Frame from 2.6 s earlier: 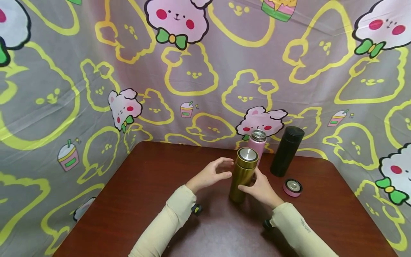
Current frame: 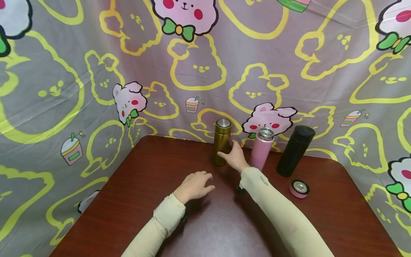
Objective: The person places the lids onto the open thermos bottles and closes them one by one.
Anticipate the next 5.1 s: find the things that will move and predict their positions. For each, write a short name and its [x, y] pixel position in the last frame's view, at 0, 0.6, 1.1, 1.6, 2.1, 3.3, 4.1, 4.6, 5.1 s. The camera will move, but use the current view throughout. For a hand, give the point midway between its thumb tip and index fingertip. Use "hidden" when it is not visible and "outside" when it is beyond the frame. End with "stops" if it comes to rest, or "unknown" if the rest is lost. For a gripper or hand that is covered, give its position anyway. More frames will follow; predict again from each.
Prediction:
pink thermos bottle: [261, 150] [261, 150] [261, 150] [261, 150] [262, 152] [260, 154] [251, 163] [249, 174] [244, 181]
pink thermos lid: [299, 188] [299, 188] [299, 188] [297, 186] [295, 185] [294, 185] [279, 183] [274, 183] [270, 181]
left hand: [213, 184] [239, 159] [256, 150] [257, 145] [259, 145] [261, 148] [252, 156] [249, 167] [244, 174]
right hand: [225, 146] [239, 171] [269, 181] [283, 179] [291, 185] [293, 185] [276, 183] [270, 180] [267, 182]

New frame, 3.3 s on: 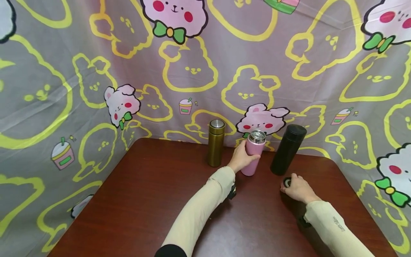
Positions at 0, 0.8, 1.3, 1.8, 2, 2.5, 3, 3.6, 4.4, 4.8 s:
pink thermos bottle: [252, 153] [243, 162] [239, 172] [234, 180] stops
pink thermos lid: [288, 183] [272, 182] [267, 182] [263, 181] [261, 179] [261, 172] [261, 170] [260, 170] [262, 165] [262, 161]
left hand: [255, 148] [245, 156] [242, 167] [238, 174] [236, 175] stops
right hand: [287, 184] [270, 182] [264, 180] [260, 181] [259, 180] [258, 171] [257, 168] [259, 169] [260, 165] [261, 161]

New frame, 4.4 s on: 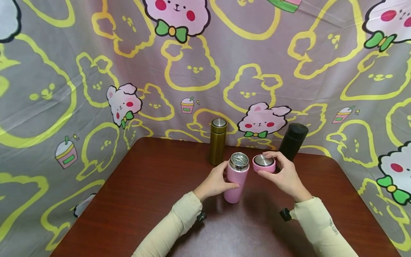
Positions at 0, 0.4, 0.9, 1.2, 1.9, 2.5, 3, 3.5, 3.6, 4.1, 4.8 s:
pink thermos lid: [264, 163] [264, 160] [257, 157] [247, 156] [240, 156] stops
right hand: [262, 164] [263, 160] [257, 156] [247, 155] [240, 156] stops

